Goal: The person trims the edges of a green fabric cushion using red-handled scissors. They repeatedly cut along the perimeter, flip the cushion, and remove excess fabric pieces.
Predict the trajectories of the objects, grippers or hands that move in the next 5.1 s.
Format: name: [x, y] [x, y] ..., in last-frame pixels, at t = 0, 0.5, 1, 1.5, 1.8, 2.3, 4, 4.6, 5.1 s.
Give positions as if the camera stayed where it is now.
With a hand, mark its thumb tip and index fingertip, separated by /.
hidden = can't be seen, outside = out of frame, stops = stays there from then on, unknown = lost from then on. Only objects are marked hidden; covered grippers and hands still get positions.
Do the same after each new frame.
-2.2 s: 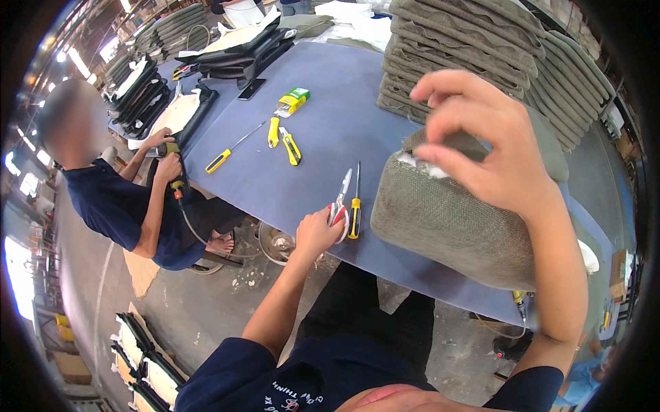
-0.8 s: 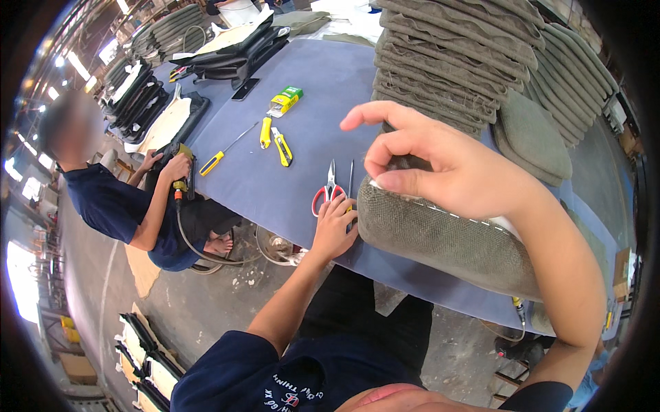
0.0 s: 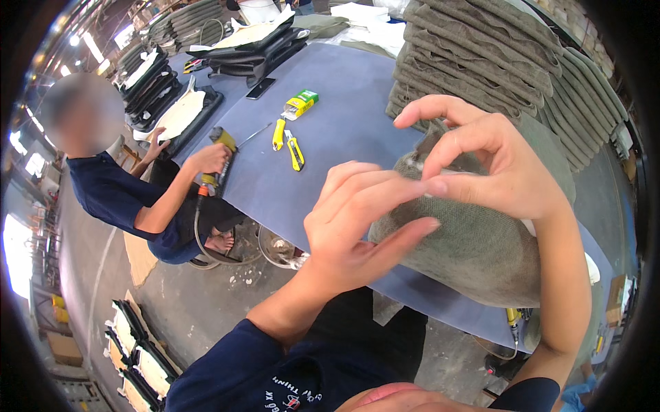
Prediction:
green fabric seat cushion: [464, 235] [461, 239] [452, 255] [464, 268] [464, 261] [452, 298] [410, 243] [418, 240] [412, 233]
red-handled scissors: [340, 203] [340, 203] [341, 195] [320, 168] stops
yellow and black screwdriver: [356, 220] [356, 220] [359, 212] [351, 177] [338, 187] stops
left hand: [413, 213]/[407, 186] [352, 212]/[352, 191] [358, 236]/[363, 216] [344, 204]/[350, 189] [399, 245]/[410, 182] [366, 296]/[386, 252] [322, 151]/[319, 114] [317, 226]/[312, 217] [324, 193]/[315, 179]
right hand: [433, 198]/[432, 185] [432, 199]/[410, 171] [421, 224]/[403, 192] [415, 237]/[398, 204] [443, 219]/[434, 189] [538, 345]/[541, 327] [466, 305]/[472, 291] [455, 323]/[453, 322] [453, 314]/[453, 327]

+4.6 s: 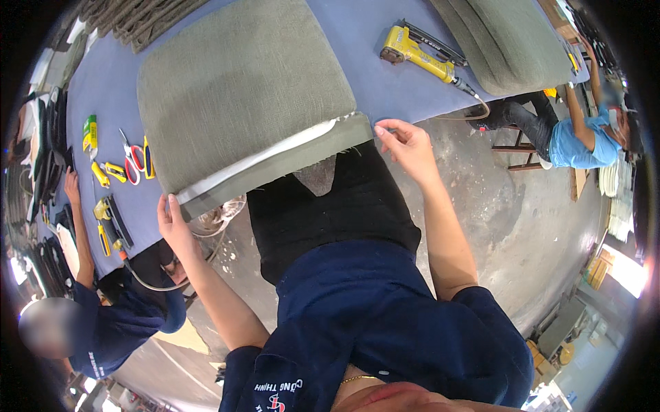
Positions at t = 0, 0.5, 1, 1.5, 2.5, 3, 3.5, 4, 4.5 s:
green fabric seat cushion: [247, 103] [244, 101] [250, 89] [248, 84] [257, 118] [258, 121] [258, 123] [259, 124] [252, 125]
red-handled scissors: [131, 158] [131, 158] [135, 148] [158, 172] [386, 181] [384, 179] stops
left hand: [174, 197]/[168, 192] [151, 170]/[140, 168] [145, 158]/[130, 166] [190, 154]/[188, 145] [405, 203]/[405, 203] [400, 200]/[402, 194] [400, 196]/[402, 191] [400, 188]/[402, 191] [394, 194]/[391, 197]
right hand: [378, 131]/[379, 130] [369, 124]/[383, 136] [367, 130]/[376, 142] [361, 130]/[368, 140] [374, 137]/[379, 141] [375, 139]/[378, 143] [377, 138]/[383, 142] [377, 138]/[383, 142] [380, 135]/[382, 136]

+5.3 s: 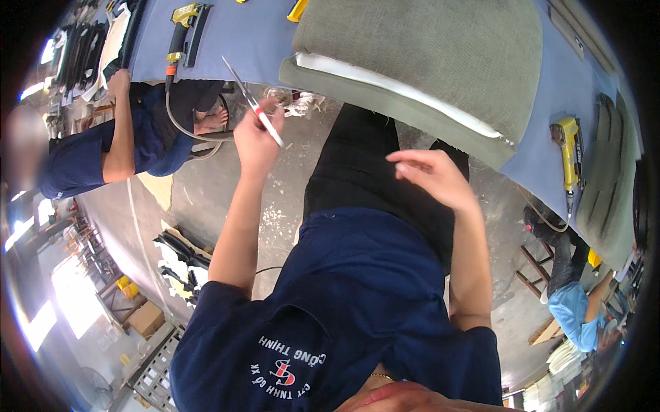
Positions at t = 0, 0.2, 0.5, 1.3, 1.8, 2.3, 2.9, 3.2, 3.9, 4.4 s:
green fabric seat cushion: [418, 62] [418, 62] [418, 55] [418, 59] [416, 63] [418, 61] [417, 60] [421, 58] [421, 36] [433, 24]
red-handled scissors: [257, 106] [261, 69] [255, 65] [279, 123] [280, 122] [280, 117] [280, 112] [253, 80] [252, 37] [252, 37]
left hand: [286, 110]/[280, 109] [286, 77]/[282, 79] [281, 74]/[277, 80] [285, 143]/[277, 139] [288, 140]/[280, 138] [286, 133]/[278, 134] [281, 132]/[276, 132] [267, 91]/[253, 95] [264, 91]/[260, 80] [313, 169]/[310, 152]
right hand: [398, 170]/[389, 159] [343, 136]/[335, 135] [300, 80]/[294, 92] [291, 86]/[295, 101] [291, 87]/[295, 102] [291, 88]/[294, 101] [292, 86]/[295, 99] [293, 88]/[295, 96] [307, 97]/[299, 100] [265, 52]/[288, 40]

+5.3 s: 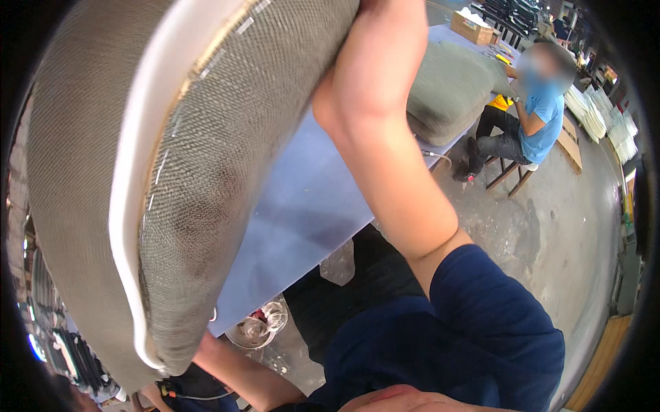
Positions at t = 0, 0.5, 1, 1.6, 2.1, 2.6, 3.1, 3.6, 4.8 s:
green fabric seat cushion: [191, 175] [264, 167] [316, 156] [343, 139] [330, 148] [319, 145] [315, 139] [295, 156] [301, 150]
white padding scrap: hidden hidden hidden hidden hidden [369, 101] [416, 126] [364, 223] hidden
left hand: [152, 317]/[152, 296] [102, 263]/[94, 255] [339, 81]/[320, 74] [353, 120]/[357, 92] [340, 125]/[340, 113] [335, 126]/[332, 114] [325, 114]/[321, 98] [327, 98]/[323, 85] [315, 66]/[311, 35]
right hand: outside [334, 96]/[327, 90] [351, 128]/[348, 108] [372, 125]/[372, 99] [363, 117]/[365, 108] [371, 105]/[370, 97] [419, 127]/[417, 114] [368, 195]/[366, 182] [346, 63]/[335, 57]

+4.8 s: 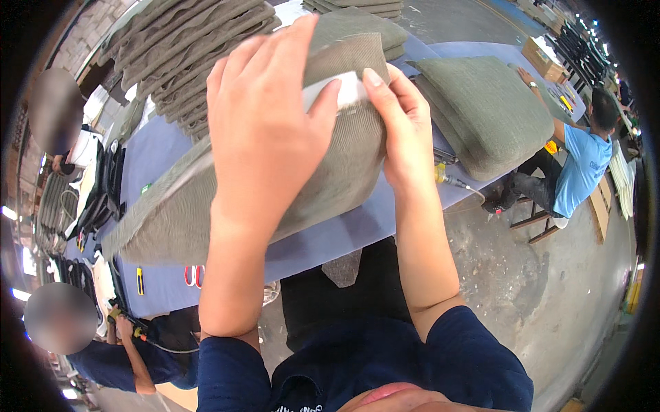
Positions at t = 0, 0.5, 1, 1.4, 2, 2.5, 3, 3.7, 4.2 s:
green fabric seat cushion: [284, 180] [318, 147] [306, 141] [304, 136] [306, 138] [307, 134] [306, 138] [314, 202] [300, 188]
left hand: [316, 83]/[314, 42] [325, 106]/[323, 97] [355, 166]/[343, 154] [351, 168]/[338, 158] [349, 159]/[349, 123] [352, 142]/[348, 98] [344, 120]/[354, 88] [370, 154]/[374, 113] [353, 71]/[333, 87]
right hand: [364, 80]/[357, 67] [376, 122]/[379, 103] [384, 153]/[371, 152] [397, 160]/[382, 164] [366, 153]/[369, 185] [363, 155]/[371, 182] [366, 130]/[375, 168] [353, 166]/[384, 92] [352, 155]/[402, 94]

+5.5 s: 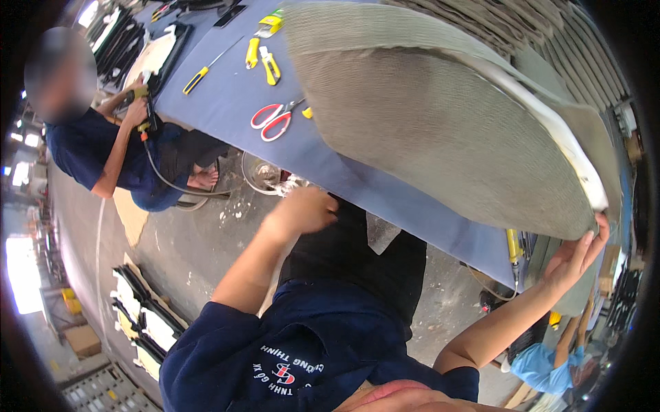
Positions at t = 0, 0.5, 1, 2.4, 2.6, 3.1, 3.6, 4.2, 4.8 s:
green fabric seat cushion: [443, 129] [456, 122] [536, 182] [554, 223] [554, 215] [556, 217] [554, 199] [535, 174] [475, 147]
red-handled scissors: [276, 116] [266, 117] [470, 217] [522, 249] [523, 243] [530, 245] [482, 249] [216, 88] [274, 130]
left hand: [329, 220]/[330, 210] [260, 126]/[251, 122] [404, 226]/[444, 182] [475, 275]/[499, 233] [479, 270]/[496, 236] [486, 274]/[507, 245] [425, 273]/[443, 244] [243, 75]/[244, 82] [281, 121]/[273, 124]
right hand: [590, 234]/[597, 213] [572, 200]/[590, 176] [533, 229]/[581, 204] [527, 253]/[574, 224] [527, 246]/[574, 219] [530, 247]/[574, 221] [539, 224]/[578, 199] [545, 218]/[569, 206] [550, 234]/[574, 224]

